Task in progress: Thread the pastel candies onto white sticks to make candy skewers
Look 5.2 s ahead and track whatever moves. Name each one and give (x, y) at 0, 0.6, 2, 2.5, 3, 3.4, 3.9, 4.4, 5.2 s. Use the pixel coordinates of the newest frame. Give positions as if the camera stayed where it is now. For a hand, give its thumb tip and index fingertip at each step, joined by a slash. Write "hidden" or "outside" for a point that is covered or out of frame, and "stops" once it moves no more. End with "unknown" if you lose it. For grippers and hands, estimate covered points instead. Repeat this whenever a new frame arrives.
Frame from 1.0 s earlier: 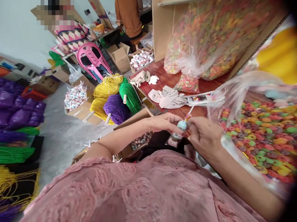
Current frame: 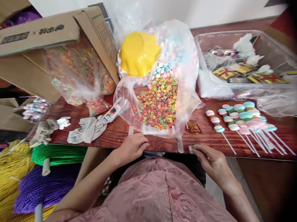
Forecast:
pink and blue candy skewer: (215, 121) (215, 121) (219, 124) (220, 133) (192, 146) (191, 150) (203, 152) (192, 156) (182, 153)
clear printed candy wrapper: hidden (162, 129) (163, 136) (165, 138) (168, 141) (170, 141) (173, 143) (173, 145) (175, 150)
left hand: (149, 143)/(148, 146) (160, 138)/(158, 139) (156, 138)/(156, 139) (158, 140)/(158, 139) (163, 142)/(158, 144) (163, 143)/(160, 144) (165, 145)/(160, 147) (167, 146)/(161, 148) (166, 150)/(161, 151)
right hand: (194, 151)/(191, 151) (174, 119)/(172, 119) (233, 140)/(230, 140) (233, 147)/(236, 146) (210, 157)/(211, 161) (215, 164)/(211, 162) (225, 167)/(224, 166) (214, 169)/(210, 169) (202, 159)/(199, 160)

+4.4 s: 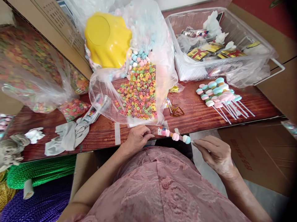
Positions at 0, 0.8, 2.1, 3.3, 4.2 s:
pink and blue candy skewer: (177, 137) (168, 137) (139, 111) (117, 109) (121, 131)
clear printed candy wrapper: (160, 131) (161, 136) (141, 111) (119, 107) (125, 132)
left hand: (154, 135)/(149, 137) (154, 137)/(149, 140) (149, 115)/(139, 114) (120, 95)/(125, 98) (129, 112)/(133, 119)
right hand: (196, 144)/(193, 145) (185, 137)/(183, 140) (155, 103)/(154, 107) (127, 96)/(128, 89) (138, 110)/(125, 110)

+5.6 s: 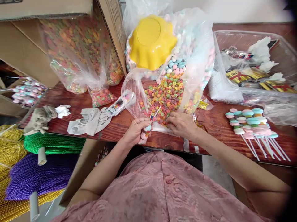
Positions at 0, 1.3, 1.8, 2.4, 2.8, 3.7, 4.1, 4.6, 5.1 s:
pink and blue candy skewer: (146, 131) (168, 141) (168, 141) (171, 147) (163, 136) (162, 135) (164, 144) (157, 159) (164, 148)
clear printed candy wrapper: (146, 131) (168, 141) (170, 139) (167, 135) (165, 132) (164, 132) (167, 143) (156, 158) (164, 148)
gold twist tie: hidden hidden hidden hidden (187, 124) (170, 131) (168, 135) (172, 153) (173, 157)
left hand: (153, 123)/(150, 126) (177, 134)/(172, 136) (174, 140)/(172, 143) (170, 148)/(170, 156) (169, 132)/(169, 135) (168, 131)/(167, 133) (177, 144)/(171, 144) (172, 167)/(169, 162) (159, 154)/(157, 151)
right hand: (168, 123)/(168, 123) (177, 131)/(179, 134) (174, 136)/(169, 134) (175, 143)/(175, 146) (184, 127)/(178, 127) (171, 135)/(173, 130) (173, 142)/(174, 146) (184, 167)/(171, 165) (176, 155)/(174, 157)

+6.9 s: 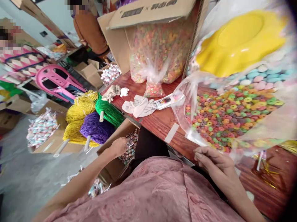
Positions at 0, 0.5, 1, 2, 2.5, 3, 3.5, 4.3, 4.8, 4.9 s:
pink, blue and green candy skewer: hidden hidden hidden hidden outside outside (278, 195) (266, 198) (238, 183) (243, 185)
clear printed candy wrapper: hidden hidden (176, 98) (221, 149) (218, 147) (226, 159) (222, 162) (225, 167) (224, 171) (228, 174)
left hand: (129, 145)/(130, 144) (169, 104)/(170, 105) (175, 103)/(174, 103) (215, 149)/(211, 150) (217, 149)/(211, 151) (214, 151)/(212, 153) (217, 161)/(205, 156) (218, 165)/(208, 162) (217, 166)/(209, 163) (220, 173)/(214, 165)
right hand: (198, 154)/(196, 157) (214, 173)/(206, 174) (251, 177)/(239, 175) outside outside outside outside outside (277, 216)/(268, 212) (284, 219)/(274, 213)

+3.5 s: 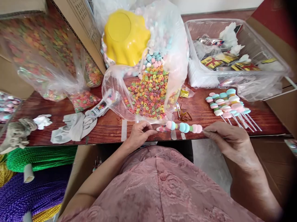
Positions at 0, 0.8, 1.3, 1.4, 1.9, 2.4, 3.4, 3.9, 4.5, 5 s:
pink, blue and green candy skewer: (184, 128) (183, 133) (171, 135) (173, 135) (166, 133) (162, 133) (158, 130) (159, 122) (156, 124) (150, 132)
clear printed candy wrapper: (160, 129) (163, 131) (163, 134) (165, 134) (163, 133) (161, 134) (162, 129) (164, 120) (159, 120) (150, 132)
left hand: (157, 130)/(151, 132) (160, 132)/(155, 135) (159, 134)/(155, 135) (161, 137)/(156, 135) unknown
right hand: (205, 134)/(204, 135) (205, 138)/(202, 138) (189, 138)/(187, 140) (191, 138)/(188, 138) (184, 135)/(177, 138) (174, 133)/(172, 137) (173, 120)/(170, 126) (164, 124)/(163, 125) (165, 118)/(160, 119) (164, 121)/(154, 119)

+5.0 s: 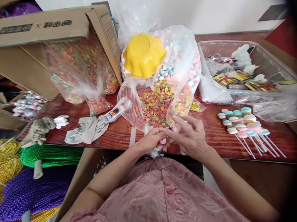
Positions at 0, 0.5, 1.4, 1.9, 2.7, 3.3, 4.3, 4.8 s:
pink, blue and green candy skewer: (161, 144) (169, 146) (170, 143) (160, 146) (170, 143) (166, 144) (167, 145) (158, 156)
clear printed candy wrapper: (161, 144) hidden hidden (160, 146) (170, 143) (166, 144) (166, 146) (157, 155)
gold twist tie: hidden hidden hidden hidden (189, 129) (172, 133) (178, 140) (175, 151)
left hand: (173, 133)/(165, 141) (170, 149)/(167, 155) (170, 144)/(169, 149) (168, 136)/(166, 140) (178, 134)/(174, 141) (174, 137)/(172, 144) (179, 143)/(172, 147) (176, 165)/(169, 160)
right hand: (176, 134)/(166, 132) (174, 144)/(172, 149) (184, 136)/(180, 139) (196, 122)/(194, 125) (193, 132)/(189, 130) (175, 135)/(170, 134) (174, 142)/(177, 145) (184, 165)/(174, 166)

